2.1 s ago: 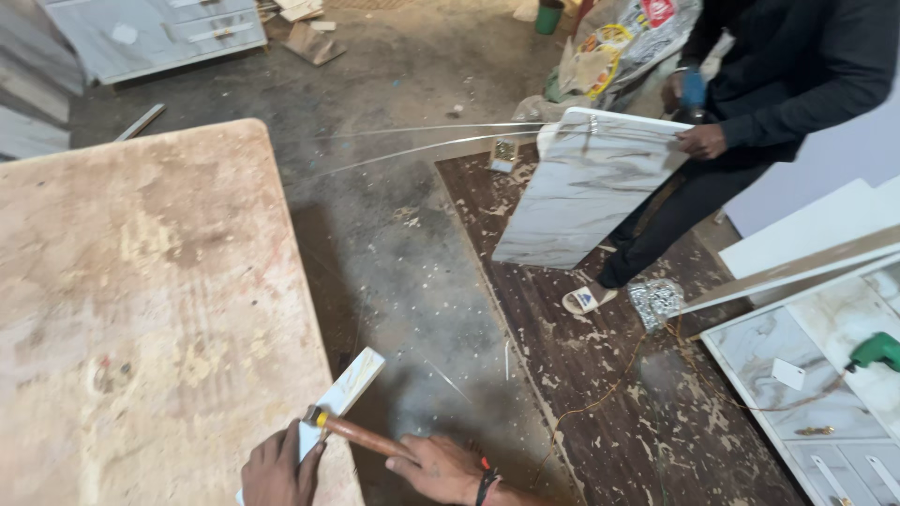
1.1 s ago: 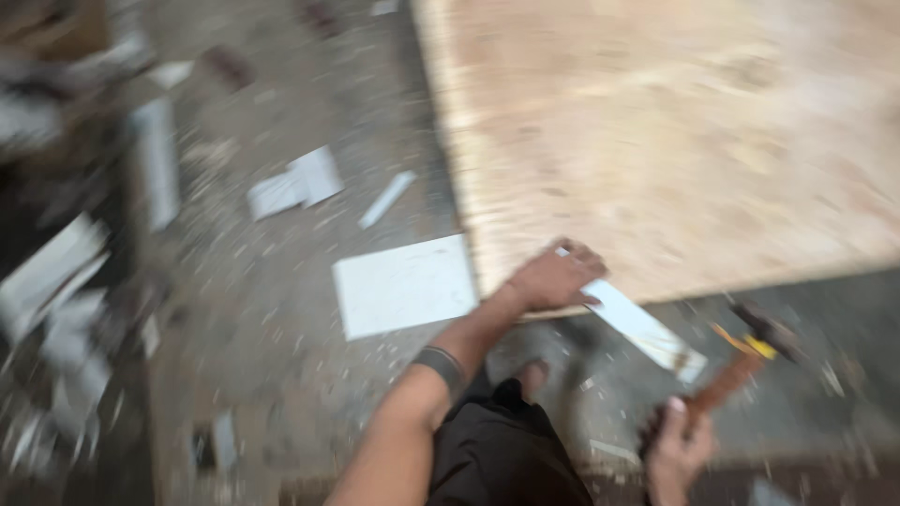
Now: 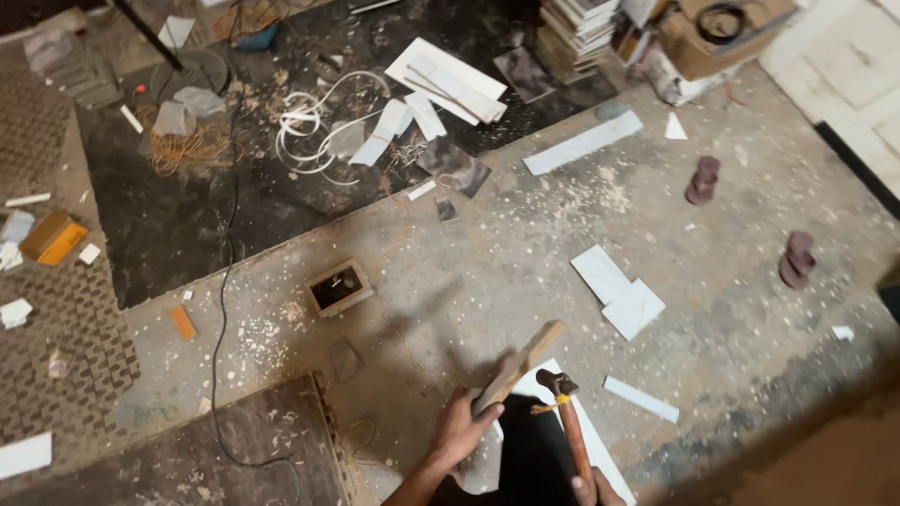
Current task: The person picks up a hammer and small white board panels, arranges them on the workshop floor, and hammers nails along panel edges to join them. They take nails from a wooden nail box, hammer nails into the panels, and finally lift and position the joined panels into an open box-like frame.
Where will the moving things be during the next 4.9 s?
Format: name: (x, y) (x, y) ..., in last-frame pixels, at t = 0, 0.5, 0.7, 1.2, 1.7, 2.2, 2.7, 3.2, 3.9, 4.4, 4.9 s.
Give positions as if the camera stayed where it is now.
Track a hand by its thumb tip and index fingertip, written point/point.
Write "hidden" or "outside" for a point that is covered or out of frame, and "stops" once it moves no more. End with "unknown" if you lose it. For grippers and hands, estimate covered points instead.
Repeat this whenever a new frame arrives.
wooden-handled hammer: (574, 436) (544, 198) (529, 127) outside outside outside outside (441, 33) (439, 76) (443, 74) (453, 60)
narrow marble-faced wood block: (517, 367) (515, 167) (499, 120) outside outside outside outside (442, 45) (452, 85) (456, 80) (465, 59)
left hand: (501, 404)/(487, 386) (505, 249)/(495, 255) (493, 191)/(496, 207) (479, 31)/(498, 38) outside outside outside (440, 37)/(452, 57) (431, 87)/(441, 105) (430, 87)/(439, 107) (439, 81)/(450, 102)
right hand: (571, 464)/(579, 455) (558, 252)/(571, 260) (543, 183)/(558, 190) (549, 31)/(554, 44) outside outside outside (442, 25)/(438, 38) (373, 57)/(368, 59) (420, 52)/(417, 55) (399, 66)/(394, 74)

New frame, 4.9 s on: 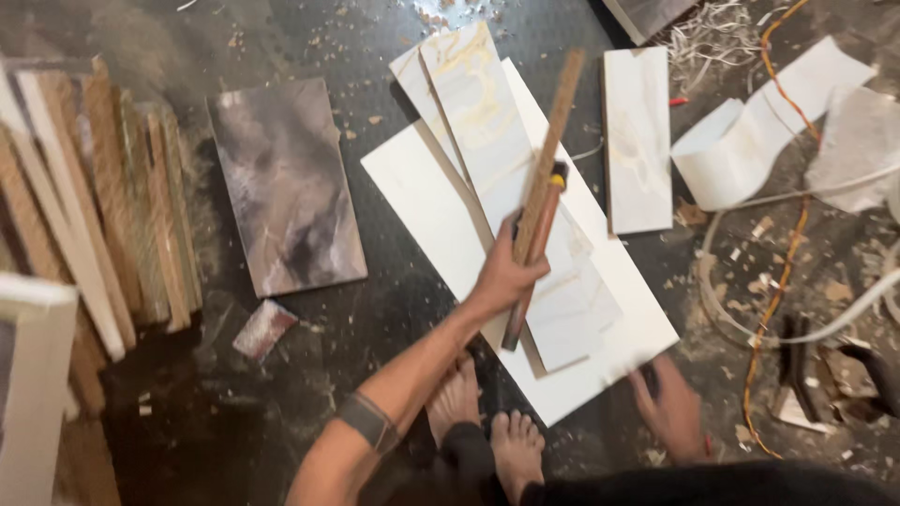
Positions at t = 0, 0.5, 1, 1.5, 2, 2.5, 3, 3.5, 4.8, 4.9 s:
wooden-handled hammer: (534, 256) (504, 449) (483, 432) (684, 304) (786, 355) stops
narrow marble-faced wood block: (550, 157) (444, 190) (396, 236) (234, 275) (215, 295) stops
pair of long marble-patterned strips: (499, 183) (499, 183) (499, 183) (499, 183) (500, 205) (404, 232) (348, 235) (375, 243) (370, 366) (370, 366)
short marble-faced chipboard panel: hidden hidden hidden hidden hidden hidden (288, 224) (307, 229) (251, 380) (240, 365)
short marble-faced chipboard panel: (637, 141) (637, 141) (637, 141) (637, 141) (637, 141) (637, 141) (637, 141) (637, 141) (659, 171) (644, 173)
large white panel: (506, 274) (506, 274) (506, 274) (506, 274) (506, 274) (506, 274) (521, 236) (549, 239) (555, 301) (555, 301)
left hand: (549, 262)/(526, 206) (477, 236)/(440, 199) (424, 273)/(407, 262) (322, 301)/(282, 289) (531, 284)/(501, 261) (398, 285)/(381, 271) (330, 299)/(275, 291) (350, 298)/(290, 290) (272, 434)/(254, 440) (258, 440)/(236, 446)
right hand: (609, 373)/(620, 358) (518, 275)/(535, 227) (448, 288)/(443, 279) (620, 239)/(642, 212) (531, 262)/(563, 226) (434, 307)/(439, 268) (599, 299)/(658, 270) (654, 276)/(658, 275) (633, 244)/(681, 204) (625, 251)/(665, 210)

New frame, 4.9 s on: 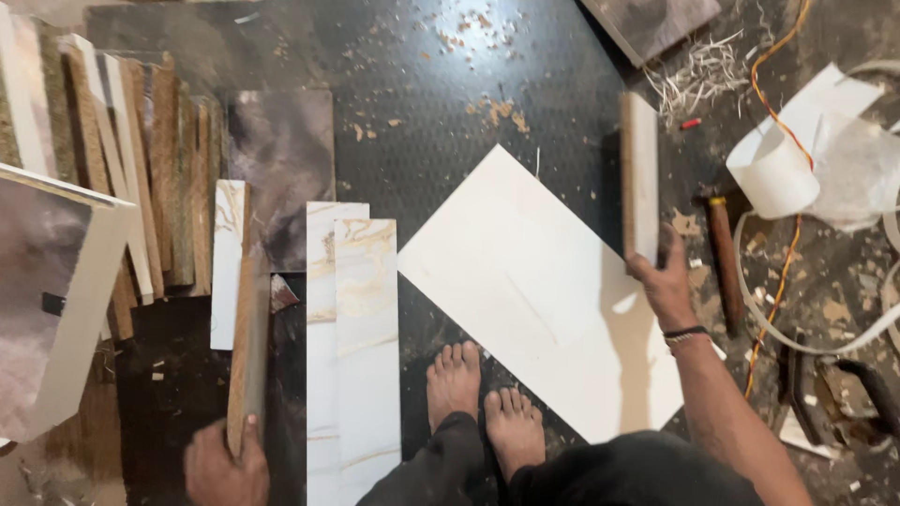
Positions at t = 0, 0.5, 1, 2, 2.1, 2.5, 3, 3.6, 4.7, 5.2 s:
short marble-faced chipboard panel: (249, 349) (461, 241) (532, 172) (468, 159) (474, 167) (535, 225) hidden hidden hidden hidden
short marble-faced chipboard panel: (640, 183) (568, 161) (481, 52) (410, 40) stops
large white panel: (548, 302) (548, 302) (548, 302) (574, 322) (596, 325) (808, 257) (541, 144) (520, 151) (524, 133) (512, 107)
left hand: (257, 422)/(236, 427) (392, 288)/(380, 273) (473, 189)/(475, 169) (408, 202)/(403, 177) (414, 209)/(408, 184) (474, 250)/(479, 229) (465, 281)/(459, 269) (422, 303)/(422, 265) (447, 301)/(436, 274) (437, 293)/(429, 283)
right hand: (624, 262)/(665, 227) (618, 231)/(632, 163) (555, 72)/(557, 57) (655, 350)/(681, 345) (703, 366)/(707, 368) (896, 366)/(874, 359) (644, 144)/(625, 155) (648, 181)/(650, 171) (623, 281)/(631, 262) (616, 280)/(622, 267)

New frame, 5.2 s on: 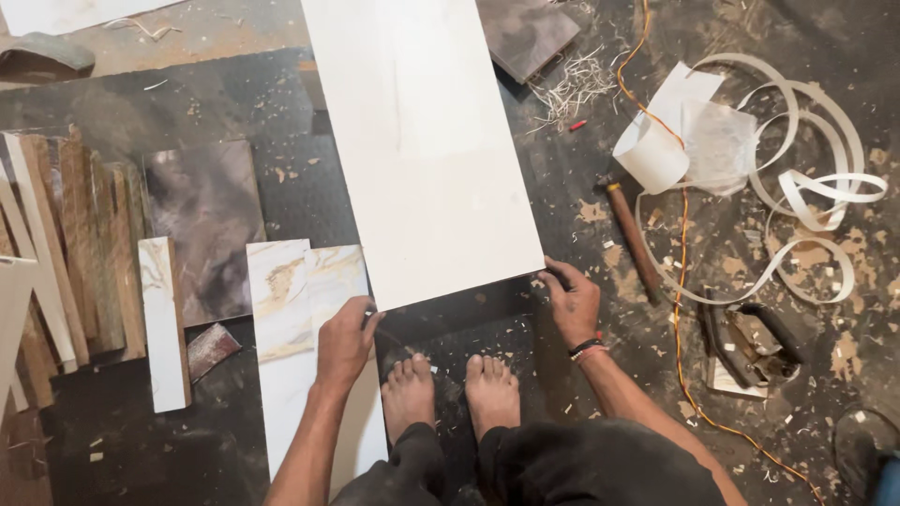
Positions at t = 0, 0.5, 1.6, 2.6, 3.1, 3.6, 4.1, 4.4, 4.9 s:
wooden-handled hammer: (631, 236) (631, 236) (631, 236) (588, 246) (726, 108) outside outside outside outside
large white panel: (425, 134) (448, 150) (424, 142) (393, 136) (393, 136) hidden hidden hidden hidden
left hand: (383, 314)/(373, 306) (395, 306)/(383, 302) (371, 313)/(366, 310) (374, 313)/(348, 316) (682, 136)/(679, 113) outside outside outside outside
right hand: (545, 272)/(548, 259) (557, 264)/(557, 255) (539, 272)/(542, 261) (565, 272)/(579, 274) (634, 182)/(658, 156) outside outside outside outside

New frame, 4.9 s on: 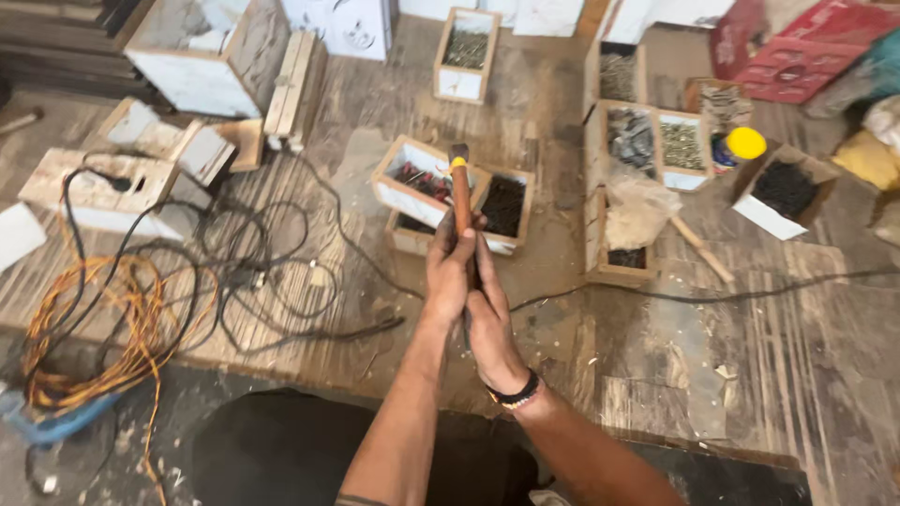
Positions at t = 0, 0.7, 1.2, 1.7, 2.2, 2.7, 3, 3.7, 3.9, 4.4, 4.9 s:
wooden-handled hammer: (463, 225) (612, 240) (614, 257) (565, 266) (552, 265) (549, 275) (568, 270) (405, 224) (311, 248) (94, 493) outside
wooden box of silver nails: (623, 246) (623, 246) (623, 246) (623, 246) (620, 240) (596, 279) (597, 284) (451, 194) (346, 213) (123, 443) outside
crumpled beige plastic bag: (637, 211) (637, 211) (644, 204) (605, 154) (560, 206) (560, 206) (560, 206) hidden hidden hidden hidden
left hand: (471, 228)/(465, 202) (620, 240)/(614, 216) (627, 256)/(621, 235) (574, 261)/(566, 245) (558, 266)/(554, 250) (560, 271)/(558, 258) (582, 266)/(578, 254) (418, 207)/(390, 189) (323, 233)/(283, 227) (122, 465)/(76, 497) outside
right hand: (470, 294)/(476, 233) (601, 282)/(618, 240) (642, 221)/(653, 209) (605, 200)/(611, 183) (591, 273)/(644, 255) (599, 290)/(610, 297) (596, 295)/(610, 314) (480, 196)/(491, 190) (383, 205)/(395, 202) (174, 387)/(184, 368) outside

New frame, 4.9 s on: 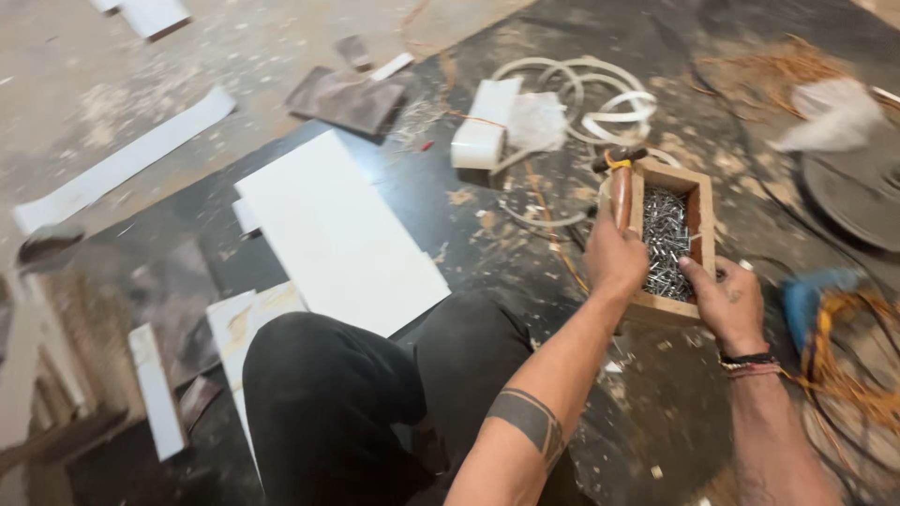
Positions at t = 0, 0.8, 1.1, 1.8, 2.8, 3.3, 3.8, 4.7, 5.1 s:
wooden-handled hammer: (620, 218) (444, 225) (460, 209) (460, 232) (411, 274) (401, 262) (411, 272) hidden hidden
wooden box of silver nails: (665, 242) (467, 225) stops
left hand: (627, 233)/(599, 197) (455, 221)/(432, 216) (468, 205)/(456, 197) (441, 201)/(441, 210) (305, 323)/(303, 314) (409, 374)/(406, 364) (423, 389)/(419, 382) (415, 381)/(412, 370) (415, 382)/(412, 370)
right hand: (682, 262)/(689, 267) (490, 240)/(500, 233) (486, 198)/(483, 197) (451, 229)/(452, 205) (421, 289)/(410, 265) (414, 287)/(403, 264) (424, 285)/(408, 257) (431, 296)/(432, 290) (426, 286)/(422, 273)

